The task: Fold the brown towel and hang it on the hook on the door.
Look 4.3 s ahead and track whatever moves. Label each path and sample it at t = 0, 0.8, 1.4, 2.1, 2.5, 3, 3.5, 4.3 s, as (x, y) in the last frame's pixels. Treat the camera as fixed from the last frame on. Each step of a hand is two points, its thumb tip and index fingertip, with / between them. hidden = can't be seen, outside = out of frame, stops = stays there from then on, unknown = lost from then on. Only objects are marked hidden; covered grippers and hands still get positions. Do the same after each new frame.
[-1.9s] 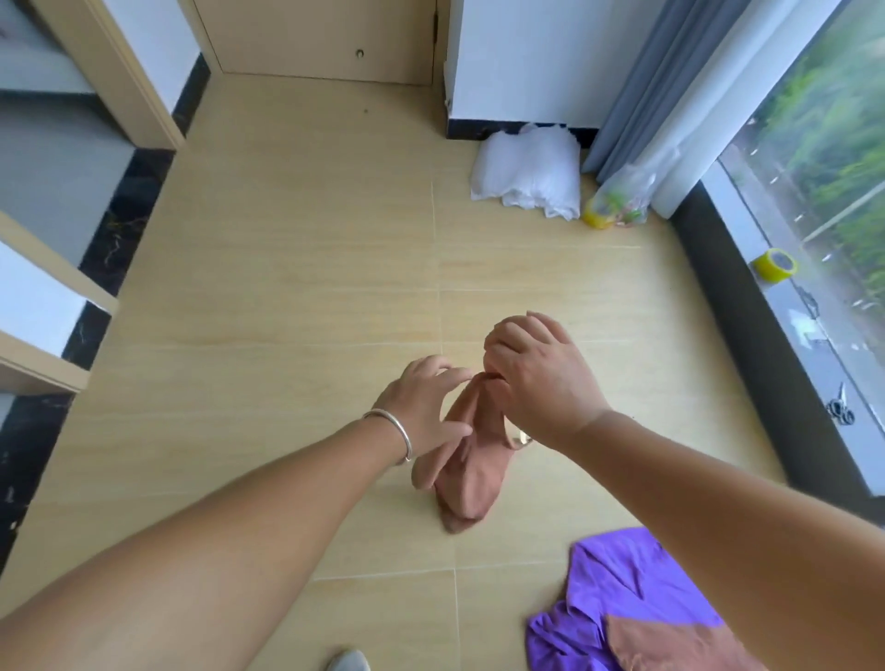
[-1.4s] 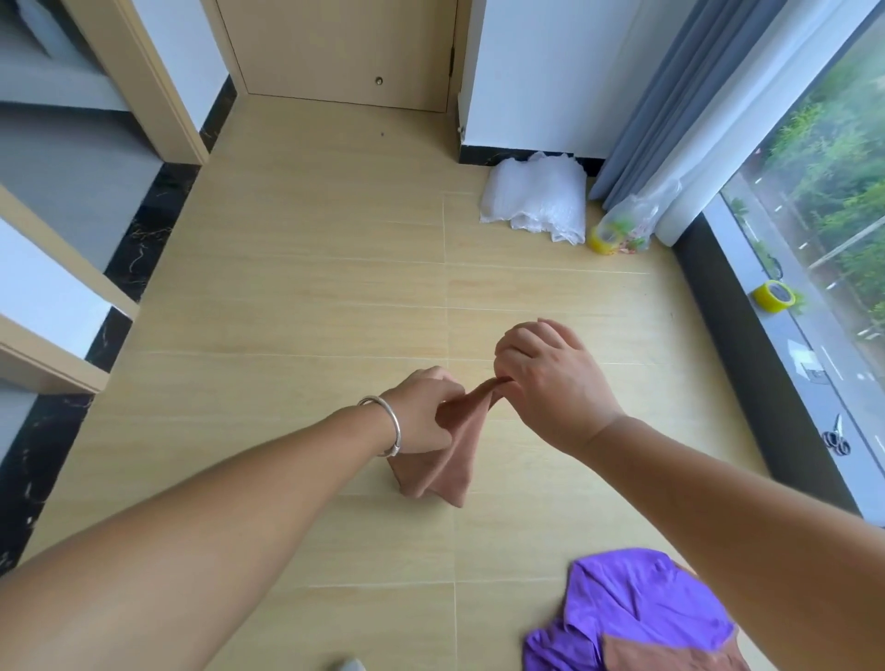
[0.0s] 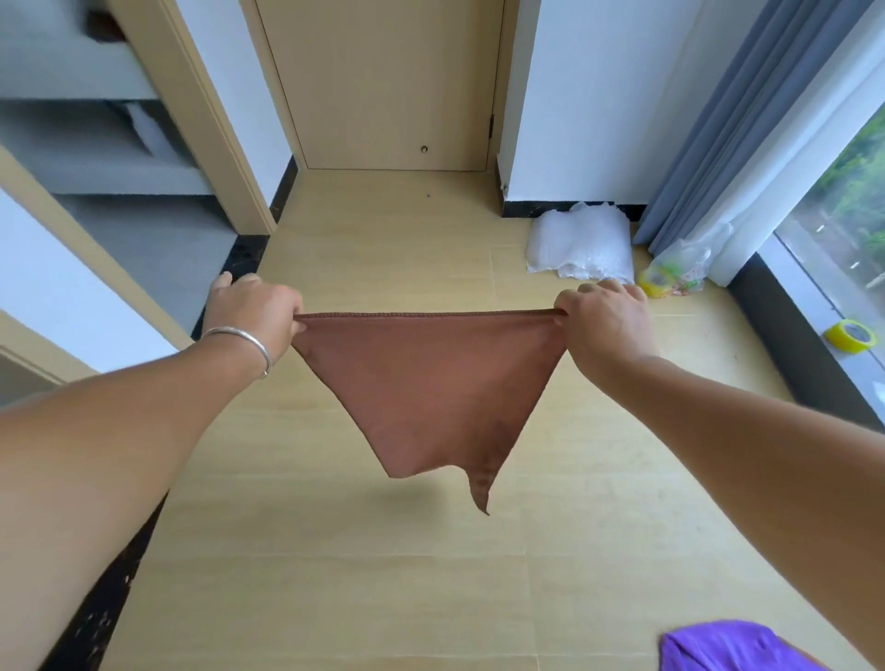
brown towel: (431, 387) (467, 643) outside (472, 651) (467, 629) (463, 586) (460, 586) outside
left hand: (300, 317)/(290, 324) outside outside (433, 610)/(434, 580) (439, 637)/(436, 597) outside/(442, 641) (407, 667)/(411, 635) (214, 651)/(244, 568)
right hand: (570, 312)/(567, 318) outside outside (504, 598)/(500, 575) (491, 631)/(493, 596) (502, 670)/(493, 630) (528, 641)/(519, 612) (614, 587)/(574, 549)

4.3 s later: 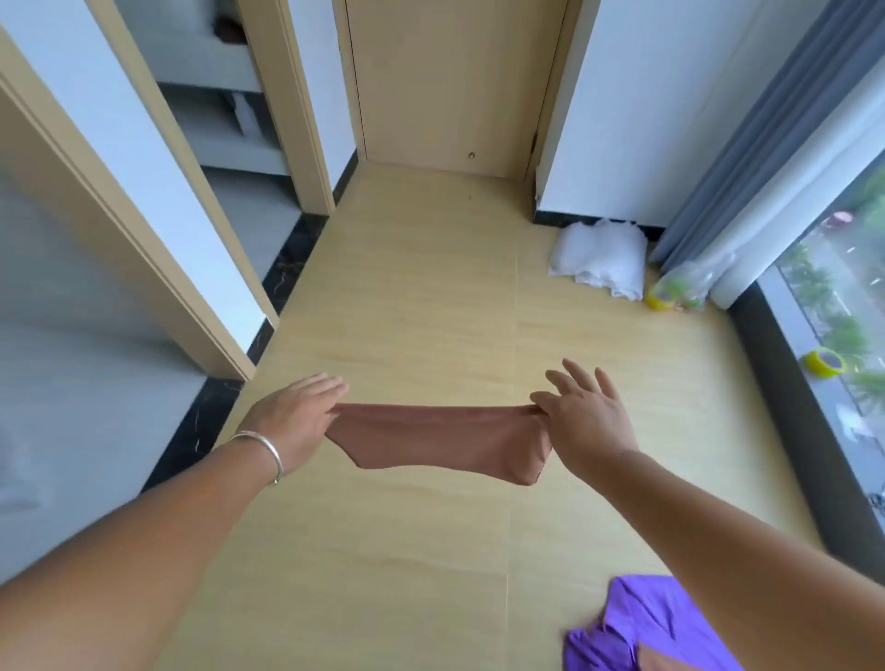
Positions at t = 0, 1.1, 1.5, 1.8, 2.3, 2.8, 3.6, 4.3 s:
brown towel: (442, 439) hidden hidden outside outside outside outside outside

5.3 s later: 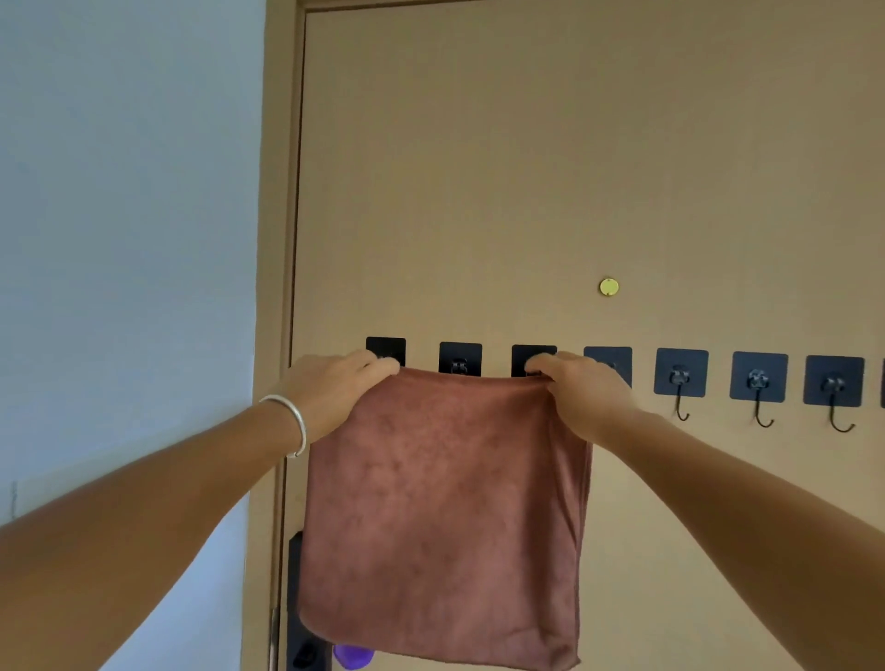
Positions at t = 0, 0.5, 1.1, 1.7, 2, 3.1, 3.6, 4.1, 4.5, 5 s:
brown towel: (442, 515) (440, 487) (437, 510) (447, 502) (447, 502) hidden hidden hidden hidden hidden
left hand: (358, 390)/(396, 368) (390, 396)/(424, 369) (419, 461)/(432, 450) (451, 372)/(449, 369) (563, 382)/(563, 332) unknown
right hand: (558, 378)/(527, 374) (512, 394)/(478, 383) (479, 453)/(462, 420) (512, 409)/(505, 411) (614, 395)/(610, 367) unknown

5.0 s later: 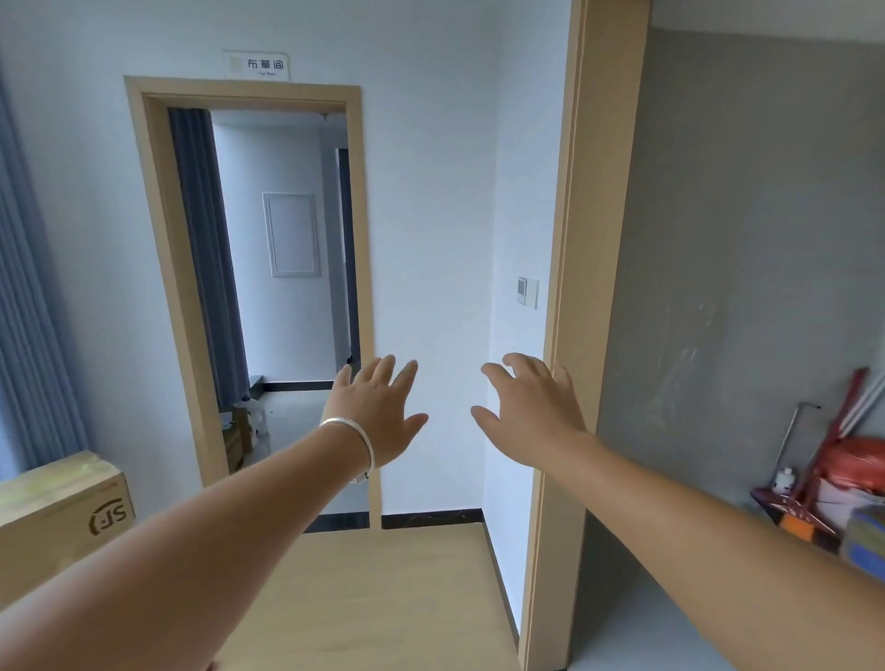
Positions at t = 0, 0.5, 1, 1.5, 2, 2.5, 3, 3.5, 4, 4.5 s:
left hand: (427, 407)/(414, 351) (431, 333)/(421, 300) (417, 323)/(412, 299) (380, 308)/(377, 290) (303, 315)/(292, 300) (192, 365)/(166, 353) (90, 495)/(52, 500) (155, 610)/(127, 628) (211, 659)/(194, 668) (198, 654)/(200, 660)
right hand: (478, 401)/(486, 363) (461, 338)/(465, 317) (444, 322)/(449, 307) (402, 307)/(406, 297) (324, 312)/(322, 306) (218, 352)/(205, 343) (129, 463)/(110, 462) (172, 571)/(158, 574) (217, 639)/(201, 645) (207, 645)/(195, 650)

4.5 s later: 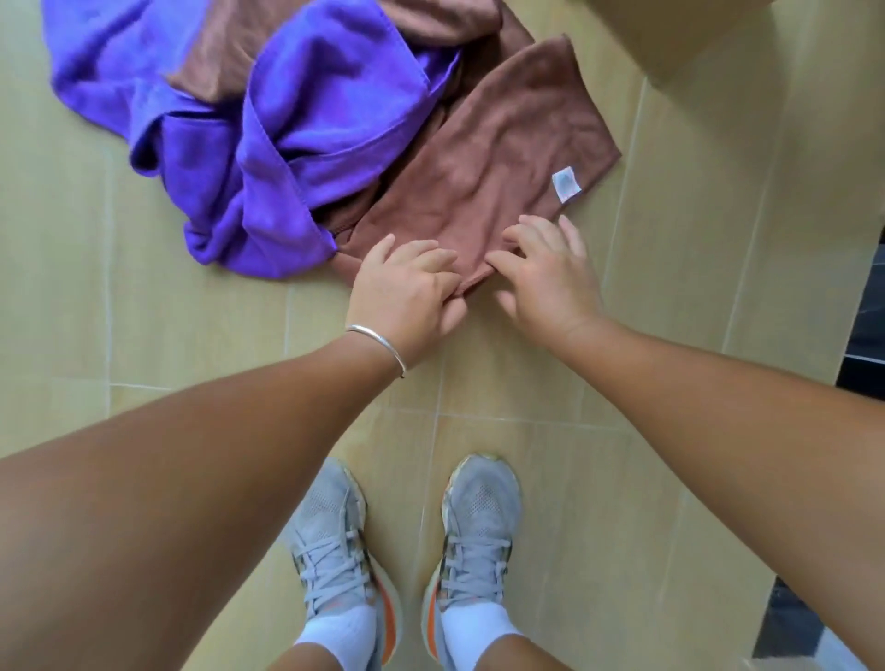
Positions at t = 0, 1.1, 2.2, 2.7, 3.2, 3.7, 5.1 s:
brown towel: (487, 163) hidden outside outside hidden hidden hidden

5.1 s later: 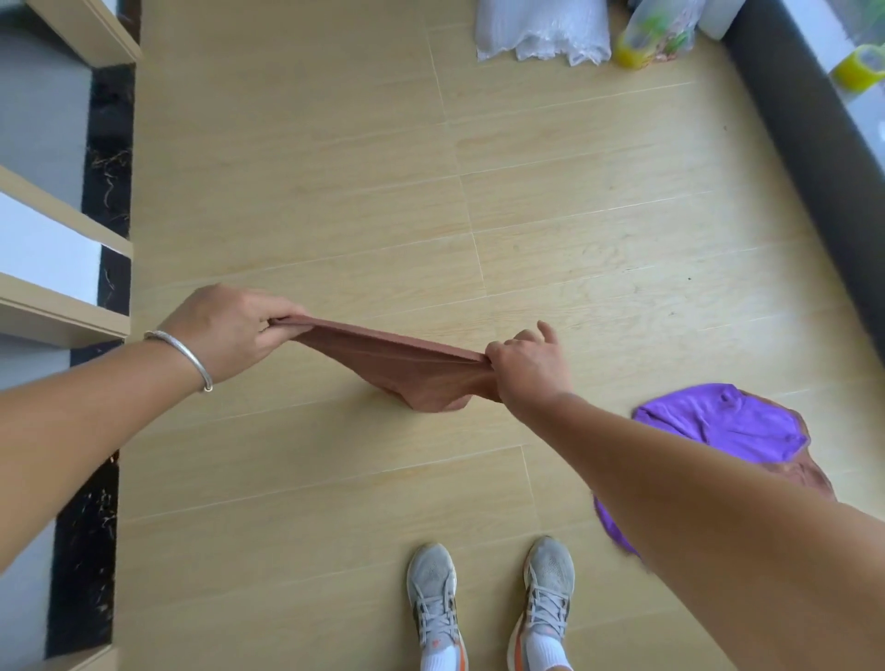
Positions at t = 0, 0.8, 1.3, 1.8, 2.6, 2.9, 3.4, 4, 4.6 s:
brown towel: (415, 368) (272, 209) (424, 517) (460, 601) (454, 522) (450, 528) (437, 502) (434, 499) outside
left hand: (313, 322)/(311, 322) (8, 129)/outside (285, 652)/(288, 650) outside (357, 478)/(351, 465) (436, 556)/(427, 522) (420, 543)/(419, 511) (399, 586)/(400, 574) outside/(288, 640)
right hand: (504, 364)/(496, 365) (489, 78)/(524, 100) (606, 581)/(602, 583) outside (480, 426)/(475, 421) (484, 519)/(475, 493) (476, 515)/(464, 491) (508, 552)/(499, 540) (580, 621)/(557, 578)

